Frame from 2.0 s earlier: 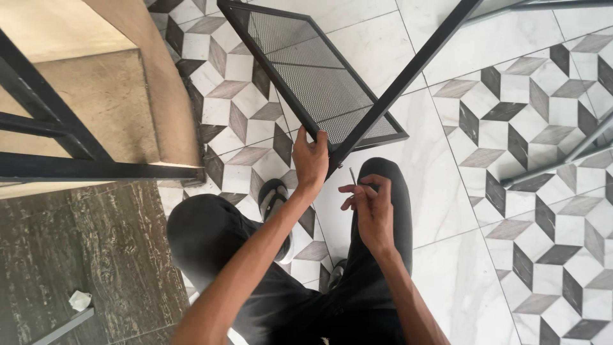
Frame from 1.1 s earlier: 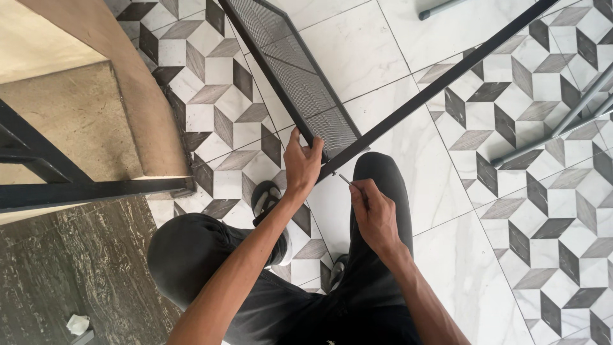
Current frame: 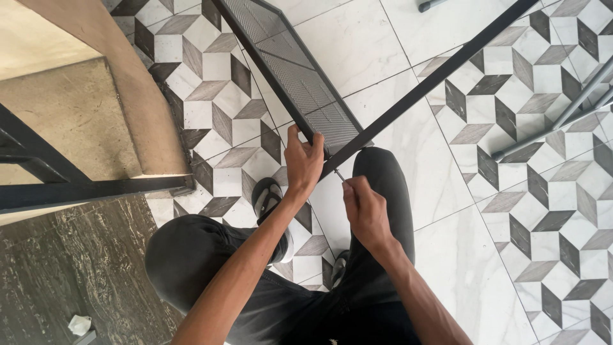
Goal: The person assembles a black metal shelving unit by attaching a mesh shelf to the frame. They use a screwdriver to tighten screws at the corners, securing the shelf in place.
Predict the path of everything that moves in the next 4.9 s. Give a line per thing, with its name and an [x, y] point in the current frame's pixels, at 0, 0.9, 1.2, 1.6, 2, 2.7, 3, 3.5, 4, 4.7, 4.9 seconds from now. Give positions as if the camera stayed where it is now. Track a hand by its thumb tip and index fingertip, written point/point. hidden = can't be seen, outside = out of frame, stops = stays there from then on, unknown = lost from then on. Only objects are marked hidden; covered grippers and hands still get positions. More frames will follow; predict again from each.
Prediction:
black mesh shelf with attached metal leg: [287, 67] [282, 67] [279, 65] [279, 65] [275, 65] [274, 66] [275, 69] [274, 67] [269, 63] stops
right hand: [345, 186]/[347, 188] [350, 184]/[351, 192] [344, 179]/[345, 191] [346, 168]/[345, 189] [342, 176]/[344, 187] [340, 181]/[342, 184] [336, 174]/[339, 199] [337, 183]/[347, 188] [345, 170]/[341, 184] [333, 178]/[341, 186] [340, 172]/[338, 186]

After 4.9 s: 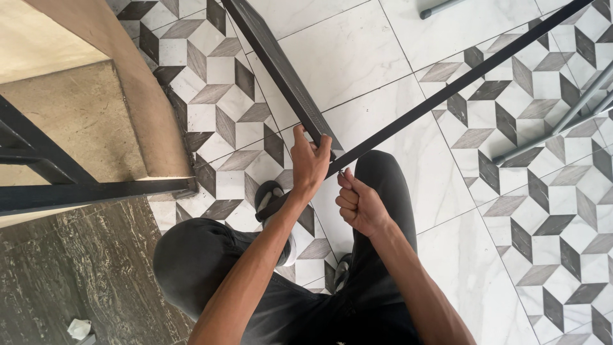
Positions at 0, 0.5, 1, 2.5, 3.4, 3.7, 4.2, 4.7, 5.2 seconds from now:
black mesh shelf with attached metal leg: [276, 65] [276, 73] [267, 69] [255, 79] [256, 75] [261, 76] [260, 77] stops
left hand: [327, 137]/[314, 130] [325, 136]/[311, 133] [324, 138]/[310, 137] [318, 144]/[299, 141] [324, 137]/[307, 136] stops
right hand: [346, 172]/[344, 186] [346, 172]/[346, 182] [344, 173]/[342, 183] [339, 177]/[341, 197] [339, 186]/[341, 188] [345, 180]/[349, 181] [346, 179]/[350, 182] [343, 181]/[349, 182] [347, 175]/[350, 184]

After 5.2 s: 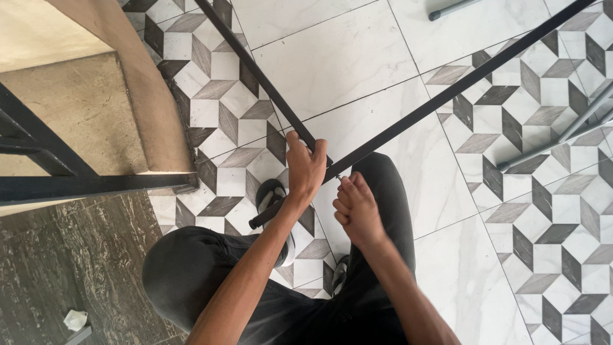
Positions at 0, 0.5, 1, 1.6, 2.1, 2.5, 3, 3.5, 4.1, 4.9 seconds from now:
right hand: [345, 179]/[348, 188] [343, 180]/[345, 192] [344, 187]/[343, 188] [350, 177]/[344, 184] [342, 173]/[343, 186] [340, 179]/[345, 181] [340, 176]/[339, 185] [348, 171]/[341, 185] [333, 178]/[344, 189] [345, 166]/[347, 182]

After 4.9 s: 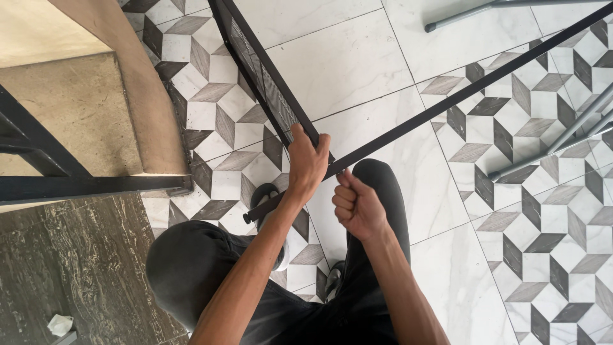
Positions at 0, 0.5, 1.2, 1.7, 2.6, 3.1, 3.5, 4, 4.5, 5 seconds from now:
small silver hex key: [342, 174] [359, 176] [355, 168] [357, 166] [352, 175] [351, 176] [355, 176] [350, 172] [346, 170] [344, 174]
right hand: [347, 168]/[349, 183] [356, 176]/[342, 172] [349, 172]/[348, 174] [355, 169]/[353, 171] [347, 179]/[347, 173] [351, 176]/[354, 169] [349, 175]/[356, 176] [348, 171]/[352, 176] [355, 169]/[353, 172] [341, 175]/[338, 171]

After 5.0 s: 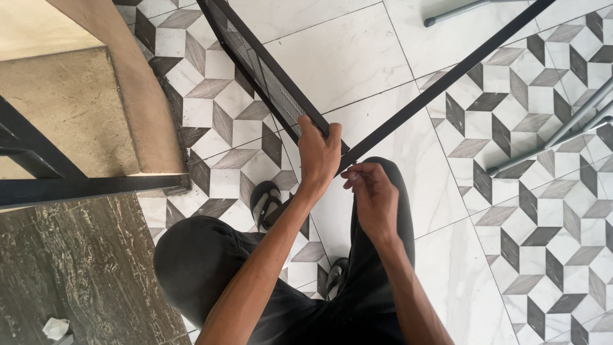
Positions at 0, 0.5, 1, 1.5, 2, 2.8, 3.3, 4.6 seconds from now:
small silver hex key: [355, 172] [356, 169] [358, 167] [362, 166] [366, 162] [355, 170] [359, 167] [349, 184]
right hand: [353, 173]/[350, 170] [351, 172]/[360, 159] [371, 156]/[370, 164] [369, 158]/[380, 153] [366, 164]/[367, 161] [355, 167]/[361, 160] [356, 169]/[359, 173] [360, 165]/[355, 174]

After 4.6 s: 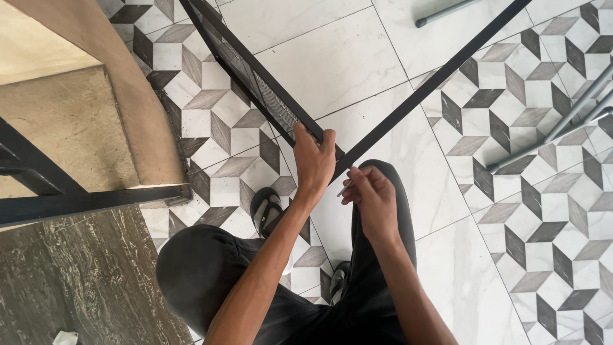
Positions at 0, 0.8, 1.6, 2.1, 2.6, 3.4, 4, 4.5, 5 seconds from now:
black mesh shelf with attached metal leg: [249, 76] [245, 76] [245, 75] [244, 77] [245, 78] [236, 74] [238, 80] [239, 74] [234, 70]
small silver hex key: [346, 188] [345, 192] [345, 185] [353, 174] [353, 174] [343, 184] [350, 185] [354, 167] [359, 162]
right hand: [356, 169]/[352, 178] [356, 176]/[354, 182] [358, 164]/[354, 172] [348, 174]/[354, 172] [347, 176]/[353, 172] [358, 165]/[347, 173] [359, 171]/[352, 187] [353, 167]/[357, 166] [357, 161]/[361, 165]

